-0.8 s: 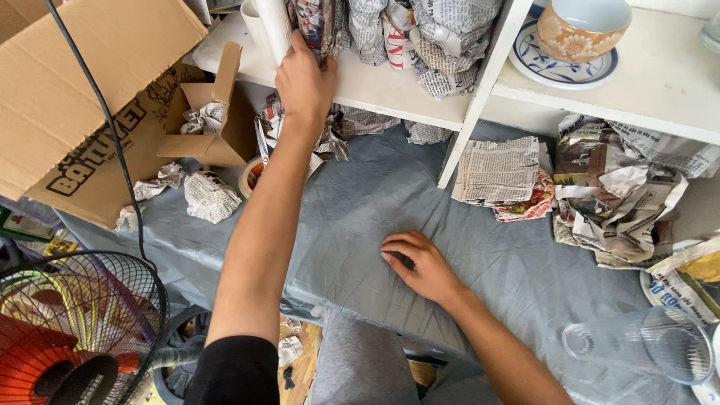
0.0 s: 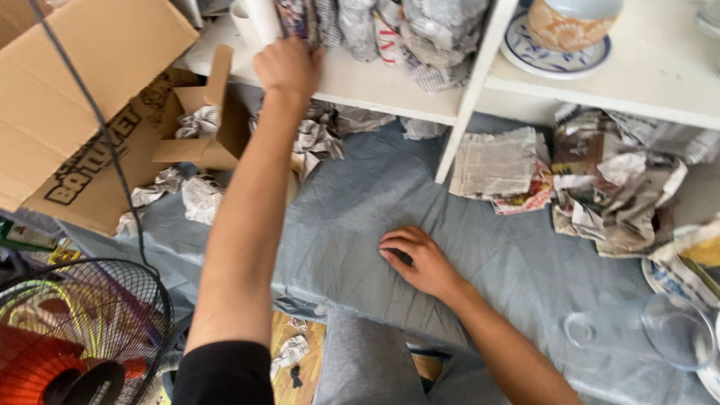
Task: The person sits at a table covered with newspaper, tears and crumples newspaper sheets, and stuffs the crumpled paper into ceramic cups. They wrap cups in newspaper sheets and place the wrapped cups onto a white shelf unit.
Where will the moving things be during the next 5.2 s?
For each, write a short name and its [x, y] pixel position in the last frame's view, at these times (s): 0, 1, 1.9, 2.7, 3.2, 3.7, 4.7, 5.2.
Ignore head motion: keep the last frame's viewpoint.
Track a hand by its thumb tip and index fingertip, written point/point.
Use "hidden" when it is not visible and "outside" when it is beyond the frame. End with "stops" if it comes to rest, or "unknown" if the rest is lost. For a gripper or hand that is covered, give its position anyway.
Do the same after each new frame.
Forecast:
colorful newspaper-wrapped bundle: [296, 19] [309, 35] stops
black-and-white newspaper sheet: [495, 163] [502, 140] [482, 194] [505, 201] [463, 202] [403, 200] [436, 275] [444, 264]
left hand: [322, 46]/[294, 56] [497, 189]/[497, 161] [467, 162]/[475, 165] [487, 206]/[496, 173] [433, 188]/[433, 188] [362, 246]/[354, 223] [429, 348]/[421, 341] [482, 335]/[504, 289]
right hand: [384, 255]/[382, 247] [510, 195]/[512, 182] [501, 220]/[516, 189] [568, 188]/[567, 182] [545, 198]/[555, 191] [453, 278]/[436, 244] [486, 375]/[468, 346] [504, 387]/[502, 369]

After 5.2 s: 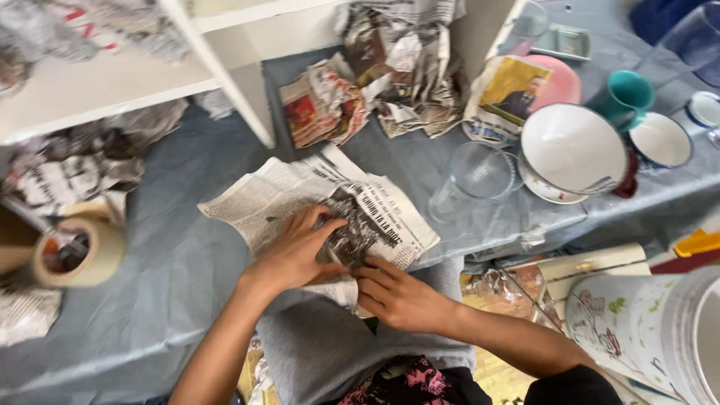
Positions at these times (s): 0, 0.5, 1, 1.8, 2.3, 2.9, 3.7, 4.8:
black-and-white newspaper sheet: [324, 219] [330, 226] [344, 231] [344, 231] [344, 231] [348, 224] [324, 218] [344, 202]
orange floral ceramic cup: outside outside outside outside outside [260, 10] [320, 237] [324, 231]
left hand: [342, 274]/[343, 221] [358, 264]/[373, 220] [390, 286]/[399, 236] [281, 262]/[309, 211] [281, 276]/[301, 248] [306, 301]/[291, 273] [278, 315]/[273, 301] [287, 283]/[297, 258]
right hand: [373, 307]/[364, 294] [454, 252]/[458, 243] [514, 239]/[520, 230] [270, 149]/[266, 117] outside [244, 67]/[260, 37] [318, 274]/[314, 248] [314, 277]/[308, 258]

